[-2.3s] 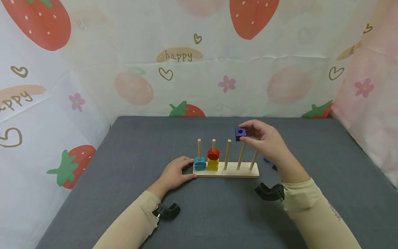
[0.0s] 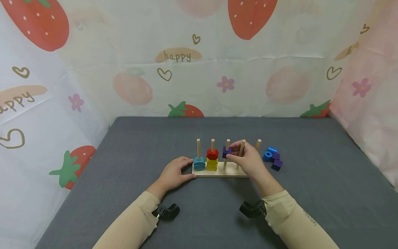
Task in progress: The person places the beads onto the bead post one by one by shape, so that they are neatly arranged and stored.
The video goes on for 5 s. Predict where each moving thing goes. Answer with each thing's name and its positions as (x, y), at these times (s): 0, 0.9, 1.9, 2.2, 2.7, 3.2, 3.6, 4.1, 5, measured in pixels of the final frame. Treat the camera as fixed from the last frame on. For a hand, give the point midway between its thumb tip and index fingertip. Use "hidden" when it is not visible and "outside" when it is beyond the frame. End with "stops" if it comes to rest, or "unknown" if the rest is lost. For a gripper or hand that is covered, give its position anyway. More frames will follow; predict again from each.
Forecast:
purple cube bead: (227, 151) (226, 163) (225, 167) stops
right hand: (224, 150) (223, 160) (228, 157) (232, 156) (244, 155) (267, 150) (276, 154) (272, 164) (270, 163)

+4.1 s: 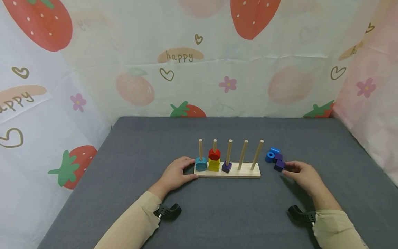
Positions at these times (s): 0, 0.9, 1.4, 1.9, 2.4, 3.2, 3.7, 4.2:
purple cube bead: (280, 166) (279, 166) (281, 165) (283, 165) (284, 165) (276, 134) (248, 131) (233, 136)
right hand: (274, 165) (273, 164) (275, 162) (276, 161) (274, 161) (266, 134) (241, 131) (226, 137)

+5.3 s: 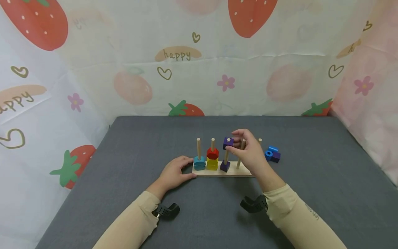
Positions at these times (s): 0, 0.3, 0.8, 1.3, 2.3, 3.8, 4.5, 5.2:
purple cube bead: (228, 143) (228, 145) (228, 149) (227, 156) (226, 161) stops
right hand: (224, 139) (225, 142) (223, 147) (223, 153) (223, 158) (252, 133) (275, 140) (265, 153)

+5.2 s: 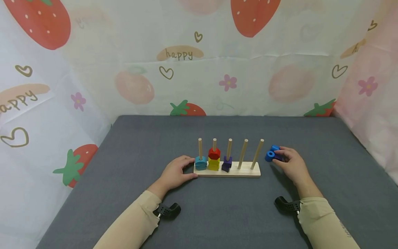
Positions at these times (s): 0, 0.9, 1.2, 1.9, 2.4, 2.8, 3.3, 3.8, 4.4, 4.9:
purple cube bead: (278, 157) (278, 158) (279, 158) (281, 160) (276, 162) (280, 160) (283, 143) (263, 128) (234, 134) (231, 138)
right hand: (267, 154) (266, 155) (268, 155) (271, 158) (270, 154) (269, 158) (272, 140) (253, 128) (228, 135) (224, 138)

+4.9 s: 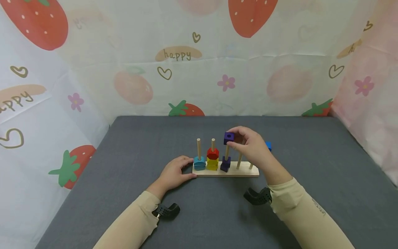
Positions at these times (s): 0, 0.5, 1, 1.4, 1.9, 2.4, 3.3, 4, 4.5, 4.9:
purple cube bead: (229, 138) (229, 140) (228, 149) (227, 156) stops
right hand: (223, 138) (224, 140) (225, 146) (224, 153) (224, 158) (224, 158) (237, 136) (263, 124) (266, 135) (265, 142)

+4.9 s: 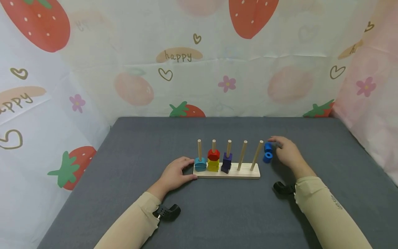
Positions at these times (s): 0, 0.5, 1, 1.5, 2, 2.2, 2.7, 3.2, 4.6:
blue cylinder bead: (268, 147) (269, 150) (274, 150) (279, 142) (273, 129) (268, 126) (250, 134) (246, 139) (241, 161)
right hand: (266, 143) (263, 148) (265, 149) (269, 141) (262, 130) (257, 127) (243, 134) (237, 140) (234, 160)

